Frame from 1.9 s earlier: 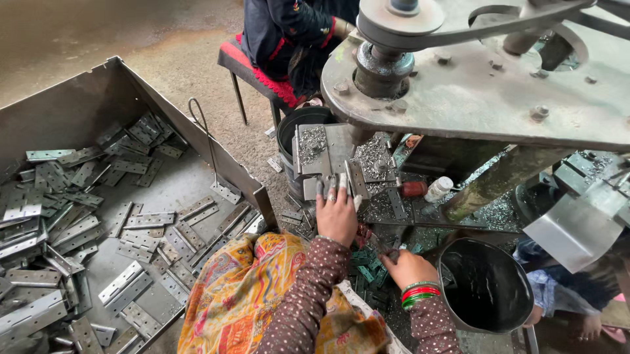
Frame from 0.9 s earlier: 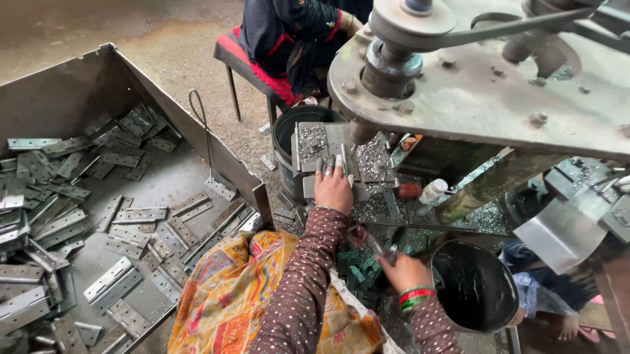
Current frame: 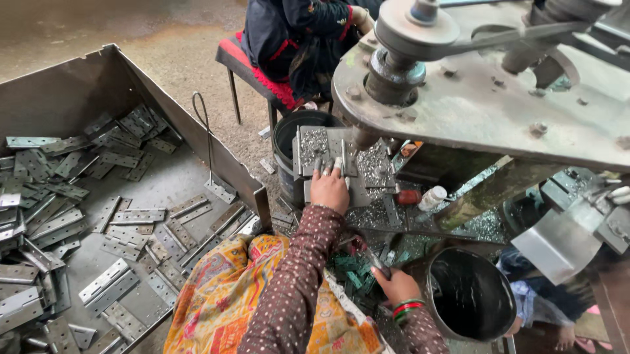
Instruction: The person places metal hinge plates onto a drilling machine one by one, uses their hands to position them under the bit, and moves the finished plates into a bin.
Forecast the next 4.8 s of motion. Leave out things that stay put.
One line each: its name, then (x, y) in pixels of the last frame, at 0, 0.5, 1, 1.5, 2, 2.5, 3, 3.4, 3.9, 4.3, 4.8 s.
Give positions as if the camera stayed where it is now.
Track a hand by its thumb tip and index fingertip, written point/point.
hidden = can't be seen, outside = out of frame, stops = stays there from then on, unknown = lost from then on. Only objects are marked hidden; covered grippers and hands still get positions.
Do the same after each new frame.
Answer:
steel hinge plate: (342, 157) (340, 145) (357, 199) (341, 175) (349, 186) (344, 171) (343, 165) (343, 161) (343, 156) (340, 148) (341, 146)
metal lever handle: (375, 261) (372, 258) (376, 246) (374, 250) (374, 251) (372, 261) (377, 254) stops
left hand: (342, 183)/(341, 183) (342, 174)/(341, 175) (347, 215)/(346, 198) (348, 196)/(349, 186) (349, 213)/(345, 207) (347, 198)/(344, 190) (346, 186)/(345, 184) (346, 184)/(343, 187) (345, 183)/(342, 185) (344, 173)/(342, 175) (347, 175)/(343, 176)
right hand: (374, 266)/(390, 279) (370, 270)/(384, 276) (375, 258)/(393, 265) (374, 261)/(390, 270) (375, 261)/(389, 268) (370, 271)/(384, 279) (377, 266)/(391, 274) (378, 264)/(395, 274) (376, 267)/(392, 274) (374, 266)/(390, 274) (374, 265)/(388, 278)

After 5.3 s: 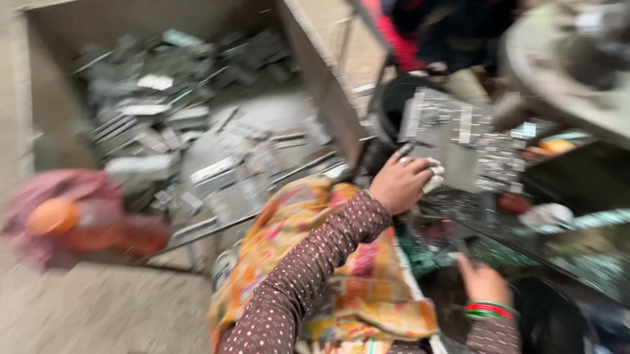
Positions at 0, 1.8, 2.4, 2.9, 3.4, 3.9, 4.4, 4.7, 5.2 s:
steel hinge plate: hidden (206, 179) (202, 185) (338, 170) (460, 174) (454, 150) (459, 146) (458, 148) (461, 140)
metal lever handle: (459, 248) hidden (474, 247) (457, 246) (452, 243) (452, 245) (441, 250) stops
left hand: (417, 186)/(421, 175) (206, 179)/(211, 172) (202, 194)/(195, 186) (315, 186)/(321, 176) (452, 197)/(457, 182) (444, 178)/(443, 168) (445, 178)/(444, 169) (446, 177)/(444, 171) (450, 167)/(444, 166)

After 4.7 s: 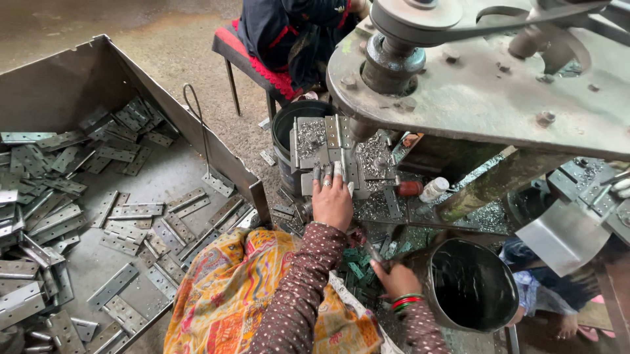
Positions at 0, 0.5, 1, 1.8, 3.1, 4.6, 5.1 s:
steel hinge plate: (341, 164) (341, 156) (339, 149) (339, 145) (347, 180) (342, 166) (341, 158)
metal lever handle: (375, 255) (373, 255) (370, 256) (376, 245) (370, 239) (375, 244) (379, 244)
left hand: (344, 191)/(342, 185) (344, 181)/(340, 181) (339, 172)/(338, 174) (339, 175)/(339, 178) (345, 210)/(342, 202) (347, 195)/(343, 187) (346, 186)/(343, 181)
right hand: (372, 261)/(387, 273) (371, 265)/(383, 271) (368, 263)/(381, 270) (377, 254)/(396, 266) (370, 248)/(386, 258) (376, 256)/(391, 268) (382, 256)/(398, 264)

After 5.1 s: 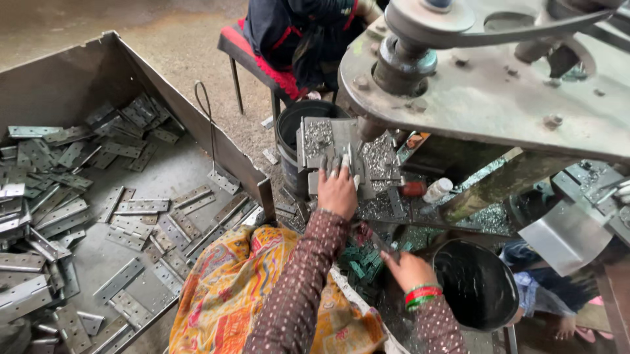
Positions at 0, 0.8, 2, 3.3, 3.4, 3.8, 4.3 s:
steel hinge plate: (345, 159) (347, 144) stops
steel hinge plate: (118, 280) (118, 280) (118, 280) (119, 267) (107, 265) (168, 256) (345, 179)
metal lever handle: (381, 245) (378, 256) (394, 239) (414, 238) (409, 237) (392, 247) (378, 248)
left hand: (350, 187)/(347, 182) (347, 173)/(345, 173) (252, 254)/(251, 242) (99, 273)/(89, 260) (97, 272)/(79, 264) (158, 259)/(143, 247) (342, 202)/(339, 189)
right hand: (384, 256)/(400, 265) (377, 266)/(391, 272) (397, 246)/(412, 263) (407, 248)/(418, 251) (407, 254)/(417, 251) (392, 253)/(406, 270) (378, 254)/(396, 265)

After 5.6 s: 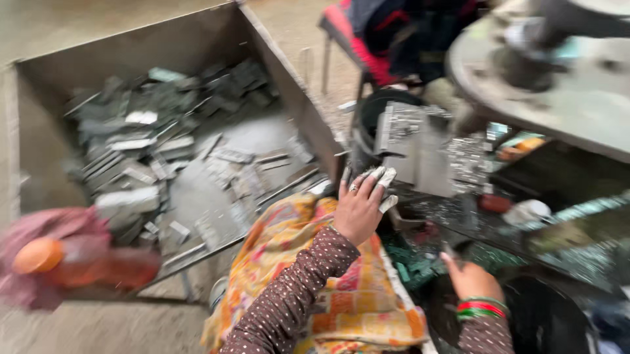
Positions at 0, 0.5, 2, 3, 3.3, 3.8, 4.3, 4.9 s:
steel hinge plate: hidden (211, 174) (428, 175) (425, 155) (427, 149) (425, 139) (426, 134) (427, 148)
metal lever handle: (448, 249) (457, 255) (432, 245) (428, 254) (429, 254) (429, 253) (434, 251) (432, 246)
left hand: (379, 201)/(380, 178) (222, 187)/(217, 177) (421, 200)/(424, 193) (417, 181)/(415, 178) (419, 170)/(418, 168) (417, 162)/(415, 165) (417, 166)/(415, 169) (416, 180)/(414, 181)
right hand: (445, 254)/(460, 276) (458, 264)/(471, 287) (431, 253)/(443, 268) (426, 259)/(437, 273) (426, 259)/(437, 277) (427, 259)/(443, 275) (431, 257)/(443, 280) (432, 253)/(445, 272)

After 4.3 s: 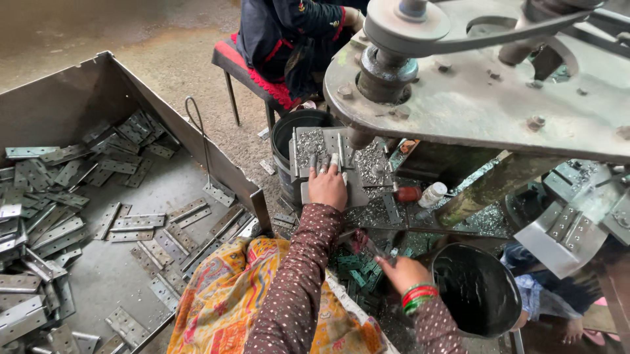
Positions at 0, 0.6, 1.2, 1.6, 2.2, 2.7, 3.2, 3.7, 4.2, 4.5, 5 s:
steel hinge plate: (338, 148) (342, 161) (342, 178) (328, 187) (338, 168) (337, 164) (339, 164) (343, 162) (337, 151) stops
left hand: (340, 179)/(339, 182) (342, 193)/(341, 194) (350, 190)/(346, 184) (340, 209)/(324, 185) (345, 189)/(338, 177) (343, 184)/(341, 181) (344, 186)/(342, 183) (346, 187)/(344, 186) (342, 177)/(339, 175) stops

